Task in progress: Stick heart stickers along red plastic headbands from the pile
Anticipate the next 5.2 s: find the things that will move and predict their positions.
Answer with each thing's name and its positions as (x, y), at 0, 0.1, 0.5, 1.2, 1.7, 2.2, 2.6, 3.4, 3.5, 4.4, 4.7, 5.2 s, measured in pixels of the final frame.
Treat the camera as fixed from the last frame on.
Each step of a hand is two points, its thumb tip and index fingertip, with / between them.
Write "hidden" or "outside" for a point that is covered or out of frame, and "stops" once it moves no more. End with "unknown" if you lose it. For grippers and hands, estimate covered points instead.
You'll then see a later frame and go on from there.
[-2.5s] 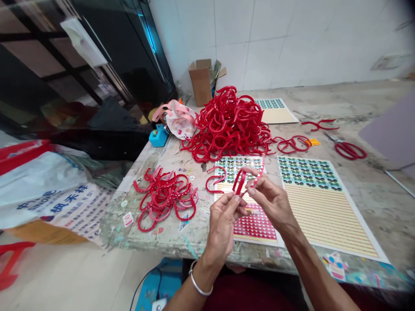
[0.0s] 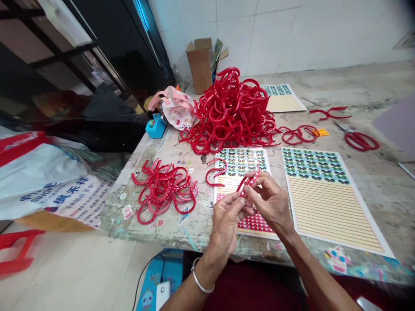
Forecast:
red plastic headband: (243, 182) (243, 182) (244, 183) (243, 182) (243, 183) (244, 182) (245, 183) (248, 190) (249, 189) (245, 202) (241, 197) (244, 209)
heart sticker strip: (253, 179) (253, 178) (255, 178) (257, 181) (257, 178) (255, 180) (254, 181) (281, 170) (283, 170) (260, 214) (257, 182) (251, 196)
left hand: (248, 198)/(249, 196) (247, 198)/(249, 197) (247, 198)/(250, 197) (251, 199)/(254, 202) (250, 200)/(252, 201) (250, 200)/(253, 202) (248, 197)/(250, 204) (250, 202)/(252, 211) (250, 203)/(252, 211) (251, 211)/(258, 214) (246, 215)/(250, 218) (244, 224)/(249, 219)
right hand: (247, 189)/(252, 192) (247, 188)/(251, 192) (248, 189)/(251, 191) (253, 188)/(257, 193) (251, 191)/(255, 195) (250, 191)/(253, 195) (250, 191)/(251, 193) (262, 184)/(257, 178) (262, 184)/(256, 179) (251, 211)/(244, 200) (246, 211)/(246, 193) (243, 219)/(242, 194)

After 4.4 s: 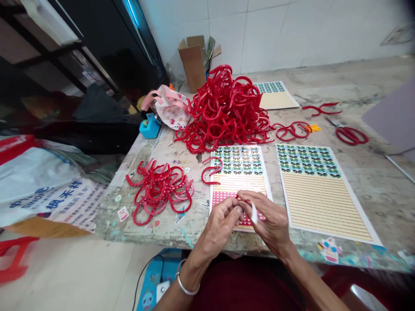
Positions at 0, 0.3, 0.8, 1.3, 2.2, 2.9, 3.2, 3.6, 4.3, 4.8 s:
red plastic headband: (239, 199) (235, 194) (238, 206) (236, 216) (241, 209) (244, 201) (245, 202) (245, 203) (246, 215) (249, 204)
heart sticker strip: (253, 210) (250, 179) (244, 192) (254, 198) (244, 206) (251, 206) (252, 207) (246, 201) (246, 215) (253, 199)
left hand: (244, 207)/(251, 210) (239, 211)/(244, 214) (238, 220)/(243, 215) (241, 222)/(247, 215) (242, 218)/(245, 211) (242, 218)/(247, 209) (242, 219)/(247, 210) (239, 218)/(245, 210) (247, 222)/(252, 223) (251, 226)/(257, 230)
right hand: (245, 207)/(238, 197) (240, 208)/(239, 190) (237, 215)/(236, 191) (243, 210)/(237, 197) (252, 202)/(242, 198) (258, 206)/(251, 205) (258, 209)/(252, 207) (255, 198)/(247, 198) (249, 206)/(239, 201) (251, 213)/(243, 213)

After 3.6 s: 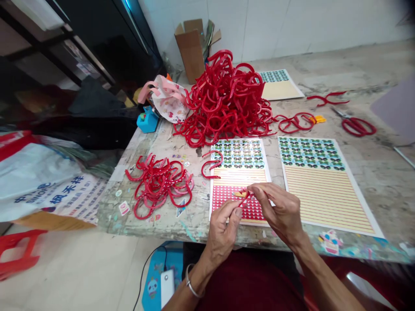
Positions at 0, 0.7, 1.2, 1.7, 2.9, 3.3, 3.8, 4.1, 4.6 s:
red plastic headband: (245, 197) (246, 209) (249, 198) (249, 200) (191, 184) hidden hidden hidden hidden
red plastic headband: (205, 166) (205, 166) (205, 166) (205, 166) (201, 167) (226, 162) (236, 161) (240, 164) (209, 168)
heart sticker strip: (246, 195) (246, 210) (254, 194) (251, 197) (194, 186) hidden hidden hidden hidden
left hand: (239, 212)/(245, 204) (247, 217)/(253, 217) (251, 221)/(257, 224) (247, 223)/(251, 232) (196, 200)/(200, 201) (195, 186)/(196, 179) (219, 184)/(223, 188) (226, 187)/(230, 190) (209, 185)/(212, 184)
right hand: (255, 192)/(247, 192) (249, 201)/(239, 195) (251, 208)/(243, 207) (247, 209)/(242, 205) (217, 180)/(215, 181) (227, 169)/(225, 171) (250, 178)/(247, 182) (256, 180)/(250, 185) (241, 193)/(240, 196)

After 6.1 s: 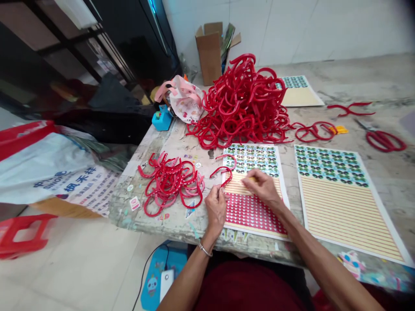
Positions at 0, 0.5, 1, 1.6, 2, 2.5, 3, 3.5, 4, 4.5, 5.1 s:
red plastic headband: (224, 172) (243, 168) (246, 160) (247, 169) (252, 182) (253, 183) (201, 168) hidden hidden hidden hidden
red plastic headband: (231, 156) (231, 156) (231, 156) (231, 156) (231, 156) (231, 156) (231, 156) (233, 158) (253, 186) (250, 192) (251, 190)
heart sticker strip: hidden hidden (257, 188) (264, 188) (263, 178) (263, 177) (288, 175) (276, 184) (264, 179) (257, 187) (257, 189)
yellow craft knife: (252, 181) (287, 178) (283, 189) (263, 209) stops
left hand: (222, 189)/(225, 188) (237, 185)/(240, 187) (242, 180)/(245, 181) (245, 190)/(248, 190) (253, 198)/(255, 199) (254, 199)/(255, 199) (200, 189)/(200, 184) (232, 174)/(236, 173) (251, 200)/(254, 198) (249, 206)/(249, 203) (253, 206)/(252, 203)
right hand: (248, 178)/(251, 180) (278, 182)/(282, 181) (264, 195)/(272, 190) (273, 189)/(271, 188) (263, 187)/(264, 192) (260, 187)/(262, 191) (287, 178)/(286, 180) (280, 183)/(279, 185) (263, 185)/(264, 189) (256, 192)/(252, 192) (256, 193)/(256, 196)

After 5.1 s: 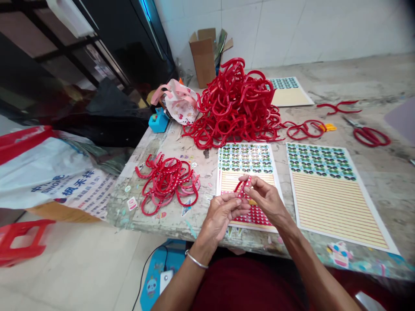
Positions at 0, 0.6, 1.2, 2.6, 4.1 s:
red plastic headband: (241, 185) (241, 185) (241, 185) (244, 191) (249, 191)
left hand: (243, 200)/(243, 198) (243, 200)/(243, 197) (242, 195)/(244, 198) (244, 208)/(251, 206) (247, 210)/(255, 206)
right hand: (246, 188)/(247, 191) (245, 188)/(248, 190) (244, 189)/(246, 191) (244, 201)/(246, 186) (244, 202)/(247, 186)

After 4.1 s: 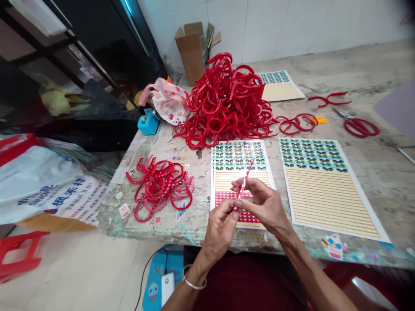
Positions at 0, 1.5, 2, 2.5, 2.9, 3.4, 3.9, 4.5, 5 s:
red plastic headband: (239, 195) (239, 200) (240, 203) (238, 198) (238, 197) (242, 197) (241, 203) (170, 184) hidden
heart sticker strip: (246, 179) (241, 198) (240, 206) (241, 200) (241, 199) (244, 197) (242, 203) hidden hidden
left hand: (241, 212)/(249, 208) (241, 215)/(245, 216) (245, 215)/(251, 207) (241, 211)/(246, 219) (240, 208)/(243, 222) (236, 207)/(243, 222) (236, 213)/(246, 217) (178, 193)/(178, 184) (124, 180)/(132, 177)
right hand: (237, 204)/(240, 186) (237, 207)/(237, 190) (249, 198)/(239, 190) (246, 195)/(236, 188) (246, 196)/(237, 186) (239, 207)/(240, 184) (246, 193)/(238, 193) (194, 203)/(196, 179) (174, 208)/(179, 177)

